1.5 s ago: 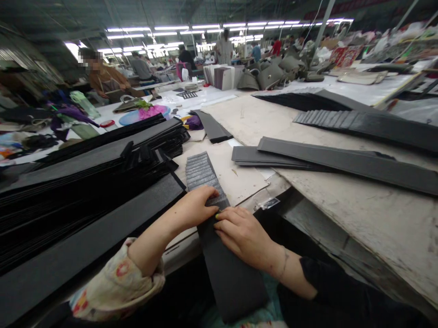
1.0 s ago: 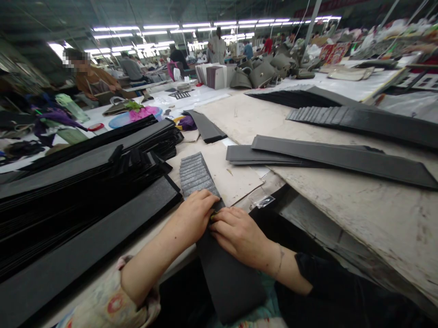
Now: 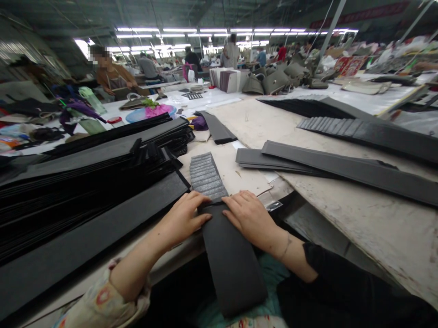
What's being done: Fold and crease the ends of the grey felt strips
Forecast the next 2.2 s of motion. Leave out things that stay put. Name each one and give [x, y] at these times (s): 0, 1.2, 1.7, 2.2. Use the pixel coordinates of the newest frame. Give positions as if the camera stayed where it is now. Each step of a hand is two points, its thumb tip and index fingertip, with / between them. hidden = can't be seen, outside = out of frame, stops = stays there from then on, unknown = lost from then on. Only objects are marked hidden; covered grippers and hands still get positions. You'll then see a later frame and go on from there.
left hand: [212, 214]/[214, 204] [193, 213]/[199, 212] [202, 199]/[199, 202] [220, 198]/[227, 184]
right hand: [225, 212]/[223, 202] [217, 219]/[216, 215] [219, 220]/[217, 214] [221, 218]/[216, 212]

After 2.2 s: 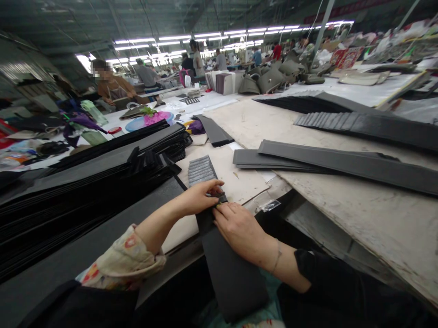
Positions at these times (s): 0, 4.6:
staggered stack of grey felt strips: [219, 230] [207, 208]
left hand: [216, 200]/[223, 187] [212, 235]/[196, 207]
right hand: [218, 221]/[213, 215] [210, 198]/[213, 201]

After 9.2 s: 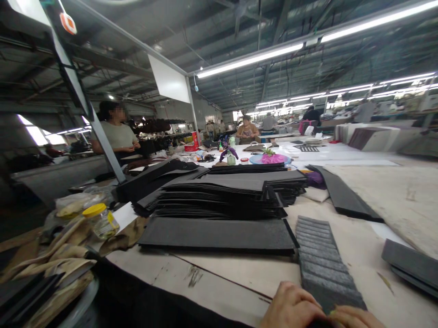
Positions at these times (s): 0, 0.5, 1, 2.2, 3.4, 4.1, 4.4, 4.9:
staggered stack of grey felt strips: [332, 287] [330, 291] [338, 308] [334, 262] [329, 259] [324, 258] stops
left hand: outside/[328, 320] outside/[324, 314] [322, 308]/[320, 293] [353, 304]/[368, 294] [345, 308]/[357, 314] [322, 300]/[323, 289] [322, 302]/[322, 299] [300, 301]/[315, 293]

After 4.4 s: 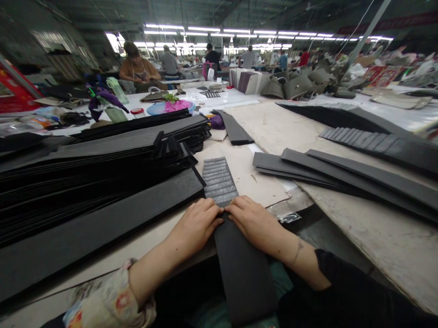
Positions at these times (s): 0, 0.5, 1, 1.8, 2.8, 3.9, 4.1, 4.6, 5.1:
bunch of grey felt strips with folded ends: [244, 266] [246, 273] [247, 282] [246, 281] [246, 273] [244, 273] [247, 277] [250, 288] [250, 284]
left hand: [222, 221]/[223, 217] [208, 231]/[218, 217] [218, 208]/[220, 207] [231, 208]/[242, 199] [233, 210]/[237, 212] [217, 225]/[221, 215] [211, 226]/[217, 215] [212, 209]/[215, 206] [223, 197]/[220, 202]
right hand: [232, 217]/[228, 216] [226, 227]/[222, 212] [230, 236]/[225, 222] [232, 235]/[230, 224] [240, 214]/[236, 199] [228, 219]/[225, 219] [225, 223]/[226, 219] [227, 232]/[230, 228] [229, 231]/[231, 227]

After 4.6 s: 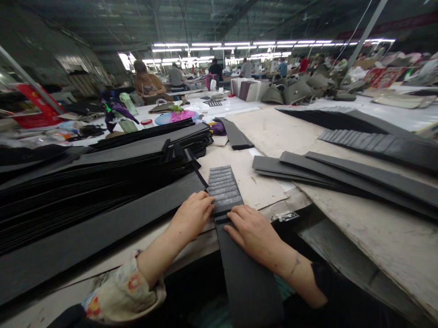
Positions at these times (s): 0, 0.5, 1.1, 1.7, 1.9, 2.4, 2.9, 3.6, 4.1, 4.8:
staggered stack of grey felt strips: [224, 191] [227, 189] [228, 181] [227, 182] [225, 183] [222, 184] [222, 187] [226, 187] [227, 179] [228, 180]
bunch of grey felt strips with folded ends: [248, 278] [249, 274] [249, 271] [248, 267] [247, 267] [244, 266] [244, 264] [245, 270] [244, 266] [247, 268]
left hand: [213, 207]/[216, 205] [224, 197]/[220, 202] [231, 203]/[239, 198] [233, 206]/[241, 204] [226, 210]/[229, 205] [220, 214]/[223, 207] [213, 222]/[225, 212] [214, 200]/[215, 201] [233, 198]/[237, 189] [231, 200]/[238, 200]
right hand: [227, 227]/[229, 224] [228, 226]/[231, 224] [229, 227]/[231, 222] [232, 221]/[231, 220] [229, 213]/[230, 215] [227, 213]/[224, 205] [225, 217]/[227, 214] [225, 221]/[228, 215] [227, 220]/[228, 212] [228, 220]/[228, 215]

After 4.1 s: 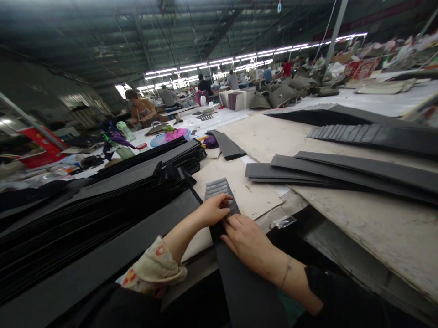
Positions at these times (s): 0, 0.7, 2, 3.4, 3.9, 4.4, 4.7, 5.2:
staggered stack of grey felt strips: [220, 193] [221, 194] [216, 198] [224, 203] [227, 220] [234, 249] [237, 254] [235, 253]
bunch of grey felt strips with folded ends: [244, 284] [247, 287] [244, 281] [239, 277] [306, 222] [363, 174] stops
left hand: [228, 211]/[232, 201] [226, 214]/[234, 213] [211, 227]/[220, 225] [219, 237]/[214, 217] [220, 243]/[219, 222] [229, 252]/[222, 227] [231, 265]/[223, 238] [226, 227]/[228, 216]
right hand: [224, 236]/[224, 227] [225, 235]/[224, 231] [222, 222]/[225, 224] [241, 270]/[230, 258] unknown

